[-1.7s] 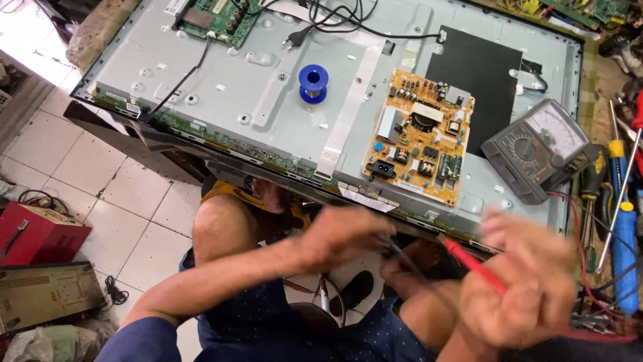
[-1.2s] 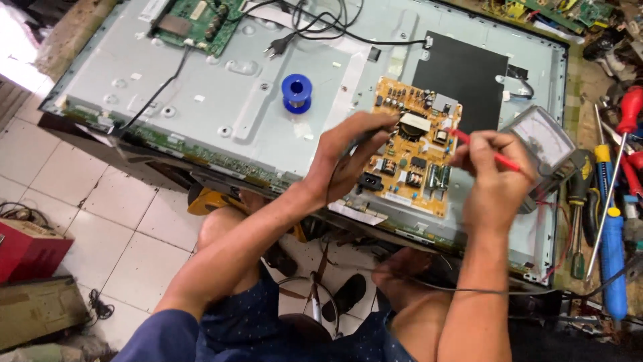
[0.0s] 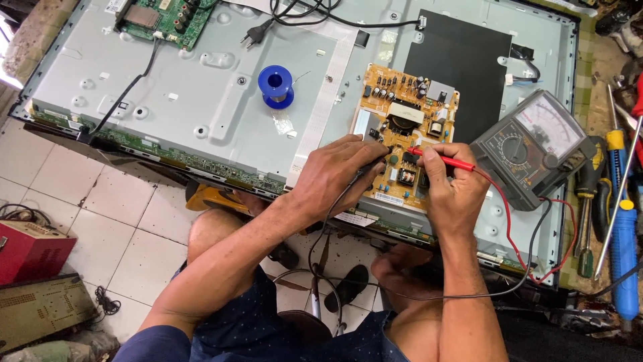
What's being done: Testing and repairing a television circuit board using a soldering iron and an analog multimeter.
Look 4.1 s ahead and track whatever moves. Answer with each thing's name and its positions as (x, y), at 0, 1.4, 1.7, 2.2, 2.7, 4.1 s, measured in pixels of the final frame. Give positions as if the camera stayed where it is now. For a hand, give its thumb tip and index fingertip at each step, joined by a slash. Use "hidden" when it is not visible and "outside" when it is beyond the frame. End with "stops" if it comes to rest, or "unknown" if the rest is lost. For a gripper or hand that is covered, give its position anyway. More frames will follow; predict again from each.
black multimeter probe: (372, 163) (381, 181) (380, 185) (379, 186) (375, 178) (377, 179)
left hand: (383, 165)/(388, 153) (388, 178)/(397, 164) (384, 177)/(400, 164) (386, 178)/(400, 165) (386, 176)/(395, 162) (387, 177)/(394, 165)

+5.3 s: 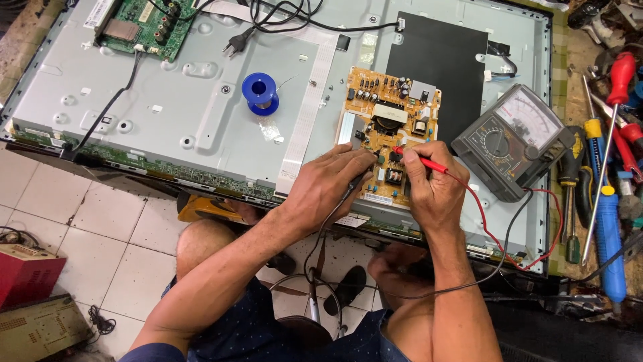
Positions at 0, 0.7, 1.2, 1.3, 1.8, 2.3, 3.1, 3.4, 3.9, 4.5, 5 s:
red multimeter probe: (422, 160) (424, 162) (423, 164) (424, 163) (422, 164) (425, 163) (440, 157) (442, 152) (426, 153) (434, 148) (437, 152)
black multimeter probe: (362, 175) (362, 177) (359, 181) (362, 177) (362, 178) (364, 179) (361, 177) (366, 172) (374, 175) (323, 129) (325, 138)
left hand: (373, 175)/(380, 158) (373, 173)/(380, 158) (376, 176)/(383, 161) (377, 175)/(383, 162) (377, 175)/(381, 162) (366, 173)/(379, 160) (374, 172)/(382, 159) (379, 170)/(388, 156) (386, 170)/(395, 158) (333, 137)/(346, 123) (331, 139)/(343, 134)
right hand: (410, 148)/(408, 157) (410, 148)/(409, 157) (408, 151)/(405, 158) (409, 151)/(405, 159) (408, 149)/(404, 157) (409, 151)/(406, 159) (425, 144)/(421, 150) (431, 136)/(427, 145) (414, 138)/(414, 145) (418, 136)/(419, 132) (428, 137)/(417, 146)

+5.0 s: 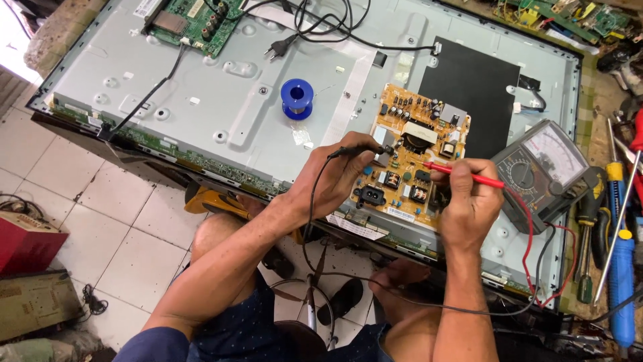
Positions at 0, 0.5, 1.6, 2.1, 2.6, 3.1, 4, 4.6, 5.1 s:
red multimeter probe: (468, 176) (502, 179) (503, 180) (499, 181) (500, 180) (505, 182) (498, 181) (484, 176) (499, 175)
black multimeter probe: (362, 149) (377, 161) (437, 172) (434, 167) (436, 168) (434, 166) (423, 154) (352, 120) (354, 114)
left hand: (369, 151)/(379, 147) (389, 165)/(399, 153) (443, 175)/(456, 165) (442, 171)/(455, 165) (445, 171)/(457, 165) (445, 172)/(457, 167) (430, 161)/(451, 151) (359, 116)/(370, 109) (361, 114)/(371, 105)
right hand: (461, 160)/(447, 167) (502, 162)/(482, 165) (496, 163)/(478, 176) (493, 163)/(476, 176) (489, 164)/(477, 177) (495, 166)/(481, 176) (485, 162)/(476, 171) (477, 163)/(472, 153) (492, 160)/(495, 143)

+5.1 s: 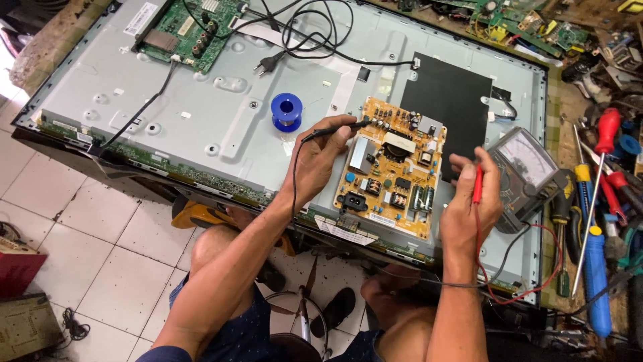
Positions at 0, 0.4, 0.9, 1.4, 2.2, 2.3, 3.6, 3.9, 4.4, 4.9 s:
red multimeter probe: (478, 181) (489, 131) (461, 152) (452, 154) (452, 153) (453, 153) (450, 151) (451, 151) (455, 152) (460, 153)
black multimeter probe: (342, 128) (396, 109) (403, 130) stops
left hand: (349, 127)/(357, 119) (407, 111)/(418, 109) (409, 133)/(418, 131) stops
right hand: (471, 168)/(473, 151) (483, 117)/(467, 127) (452, 142)/(449, 144) (443, 143)/(440, 143) (441, 140)/(439, 143) (441, 141)/(440, 144) (439, 139)/(438, 141) (438, 140)/(437, 141) (446, 137)/(441, 142) (455, 140)/(445, 147)

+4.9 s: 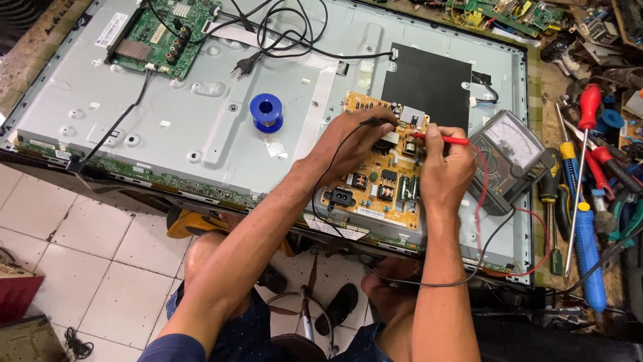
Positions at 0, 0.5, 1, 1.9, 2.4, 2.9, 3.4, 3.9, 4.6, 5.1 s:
red multimeter probe: (441, 139) (436, 142) (436, 140) (438, 138) (443, 138) (432, 138) (445, 135) (433, 114) (422, 118) (423, 118)
black multimeter probe: (381, 122) (382, 123) (380, 118) (394, 106) (398, 101) (399, 103) (384, 92) (366, 97) (371, 105) (376, 105)
left hand: (388, 123)/(400, 121) (392, 124)/(401, 121) (392, 120)/(397, 122) (405, 116)/(400, 117) (405, 111)/(402, 114) (408, 111)/(399, 118) (393, 97)/(397, 98) (373, 96)/(384, 90) (378, 103)/(388, 99) (379, 107)/(389, 102)
right hand: (435, 125)/(427, 133) (427, 128)/(421, 141) (430, 126)/(421, 140) (425, 128)/(421, 139) (438, 122)/(428, 136) (422, 123)/(420, 138) (430, 125)/(431, 132) (427, 102)/(419, 110) (417, 104)/(410, 116) (414, 108)/(409, 119)

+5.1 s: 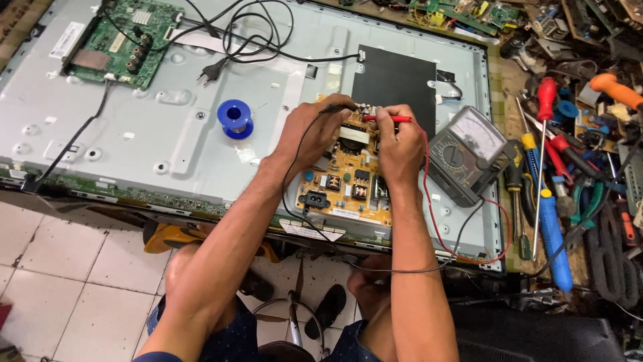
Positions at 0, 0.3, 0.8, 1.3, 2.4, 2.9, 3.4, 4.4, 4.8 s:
black multimeter probe: (343, 108) (337, 108) (332, 106) (333, 107) (336, 106) (334, 106) (331, 102) (333, 103) (323, 96)
left hand: (345, 110)/(355, 104) (341, 106)/(352, 102) (342, 105)/(353, 101) (345, 108)/(355, 104) (341, 105)/(352, 100) (340, 103)/(350, 99) (338, 102)/(348, 96) (340, 105)/(350, 100) (332, 97)/(343, 95)

